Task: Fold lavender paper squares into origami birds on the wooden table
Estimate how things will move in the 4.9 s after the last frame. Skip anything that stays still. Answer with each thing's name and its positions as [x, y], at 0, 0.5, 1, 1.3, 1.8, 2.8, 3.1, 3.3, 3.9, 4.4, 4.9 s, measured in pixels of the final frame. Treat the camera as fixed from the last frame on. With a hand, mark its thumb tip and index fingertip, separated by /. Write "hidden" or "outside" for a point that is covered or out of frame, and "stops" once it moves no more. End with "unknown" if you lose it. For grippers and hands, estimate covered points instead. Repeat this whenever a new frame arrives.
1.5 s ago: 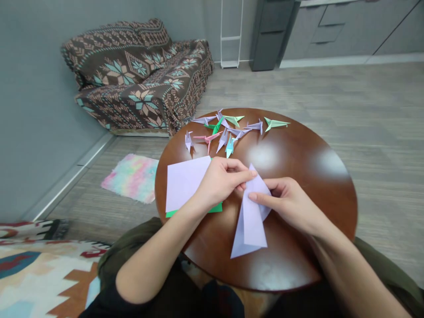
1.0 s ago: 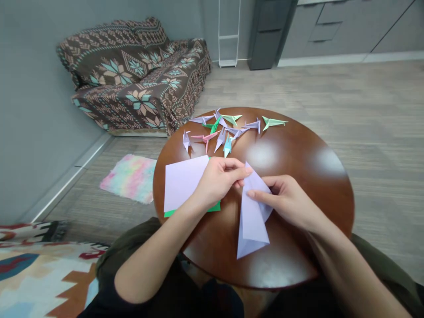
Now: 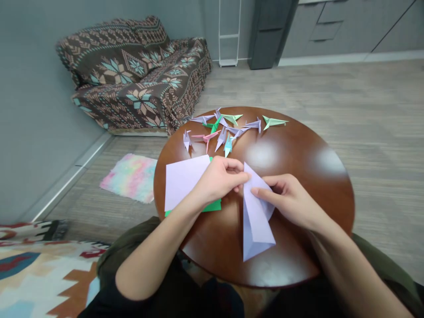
partly folded lavender paper: [256, 212] [260, 223] [255, 221] [258, 220] [254, 213] [246, 199] [246, 201] [243, 205] stops
left hand: [252, 178]/[244, 183] [229, 184]/[232, 186] [254, 187]/[248, 192] [257, 186]/[249, 192] [252, 182]/[242, 187] [255, 199]/[245, 200] [254, 194]/[250, 198] [251, 198]/[247, 203] [247, 204]/[242, 209] [256, 201]/[245, 204] [254, 197]/[241, 200]
right hand: [249, 192]/[247, 199] [247, 206]/[258, 216] [247, 200]/[249, 209] [250, 192]/[255, 202] [253, 199]/[258, 205] [253, 189]/[251, 190] [253, 194]/[250, 190] [251, 201]/[251, 199] [256, 207]/[254, 209] [254, 205]/[251, 203] [252, 202]/[249, 199]

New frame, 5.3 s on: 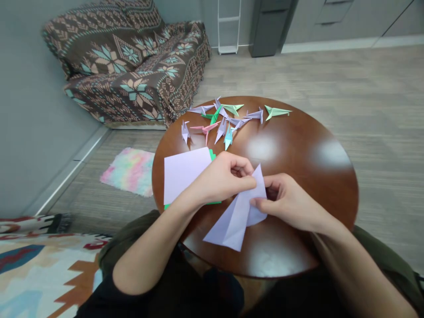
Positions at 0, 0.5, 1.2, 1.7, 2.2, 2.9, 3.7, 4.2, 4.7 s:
partly folded lavender paper: [241, 210] [295, 162] [265, 209] [271, 229] [272, 232] [269, 189] [264, 169] [263, 176] [280, 183]
left hand: [252, 185]/[251, 187] [260, 161]/[260, 161] [263, 192]/[262, 191] [248, 203]/[247, 205] [230, 188]/[233, 190] [272, 184]/[264, 175] [260, 163]/[265, 167] [267, 166]/[273, 161] [259, 168]/[246, 166]
right hand: [252, 208]/[248, 209] [289, 173]/[289, 177] [269, 198]/[270, 203] [271, 216]/[280, 221] [271, 216]/[281, 221] [280, 180]/[282, 185] [265, 181]/[261, 187] [269, 174]/[271, 178] [280, 175]/[289, 182]

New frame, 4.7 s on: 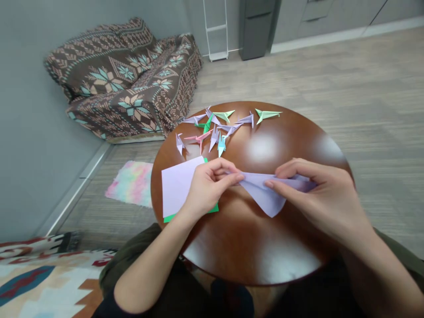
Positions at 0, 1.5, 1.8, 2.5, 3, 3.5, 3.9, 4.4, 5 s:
partly folded lavender paper: [269, 190] [268, 189] [254, 208] [252, 208] [254, 210] stops
left hand: [247, 177]/[236, 175] [242, 177]/[228, 178] [249, 179]/[237, 163] [254, 182]/[249, 185] [243, 170]/[240, 173] [248, 178]/[242, 180] [250, 176]/[241, 180] [244, 172]/[237, 175] [250, 176]/[239, 180]
right hand: [269, 182]/[278, 187] [272, 184]/[283, 187] [252, 200]/[253, 208] [251, 190]/[252, 206] [253, 195]/[256, 209] [256, 195]/[259, 209] stops

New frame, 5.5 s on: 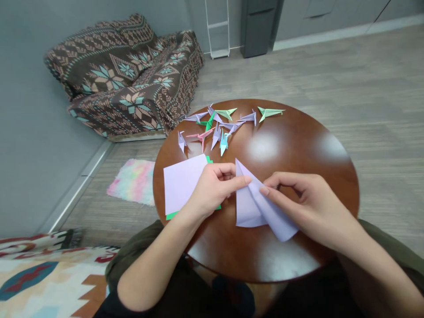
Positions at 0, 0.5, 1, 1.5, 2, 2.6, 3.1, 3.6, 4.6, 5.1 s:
left hand: [257, 182]/[249, 183] [261, 190]/[257, 190] [255, 180]/[252, 184] [257, 182]/[249, 186] [259, 184]/[251, 186] [251, 177]/[248, 180] [253, 179]/[249, 181] [253, 178]/[250, 181] [259, 188]/[259, 184] [264, 190]/[261, 188]

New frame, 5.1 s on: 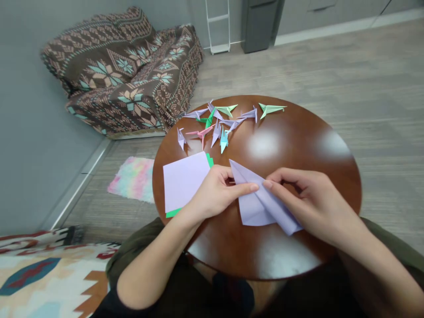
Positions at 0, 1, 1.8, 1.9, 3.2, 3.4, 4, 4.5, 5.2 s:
partly folded lavender paper: [258, 200] [255, 196] [258, 184] [259, 191] [261, 208] [262, 208] [265, 214] [267, 221] [266, 215]
left hand: [265, 188]/[262, 187] [252, 168]/[245, 173] [270, 197]/[265, 191] [264, 187]/[261, 184] [253, 206]/[251, 203] [253, 204]/[251, 201] [247, 203]/[247, 203] [236, 198]/[237, 198] [239, 194]/[239, 194]
right hand: [263, 186]/[265, 199] [262, 183]/[264, 197] [265, 178]/[265, 188] [264, 181]/[263, 191] [258, 201]/[265, 208] [259, 200]/[265, 208] [259, 212]/[273, 222] [265, 223]/[277, 230] [266, 215]/[278, 227]

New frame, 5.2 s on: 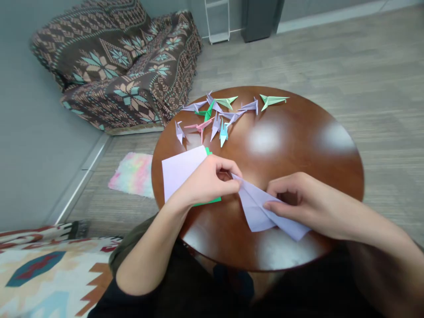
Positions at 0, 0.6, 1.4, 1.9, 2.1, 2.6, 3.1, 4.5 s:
partly folded lavender paper: [266, 208] [267, 208] [271, 197] [275, 203] [275, 205] [275, 203] [271, 198] [261, 193]
left hand: [238, 187]/[239, 188] [231, 174]/[234, 174] [257, 182]/[254, 179] [253, 189]/[246, 177] [253, 187]/[244, 175] [259, 189]/[246, 179] [257, 181]/[246, 173] [262, 181]/[257, 181]
right hand: [266, 208]/[279, 221] [267, 208]/[280, 220] [261, 193]/[270, 204] [262, 202]/[275, 210] [262, 203]/[274, 210] [261, 198]/[274, 208] [258, 192]/[268, 203] [254, 186]/[264, 201]

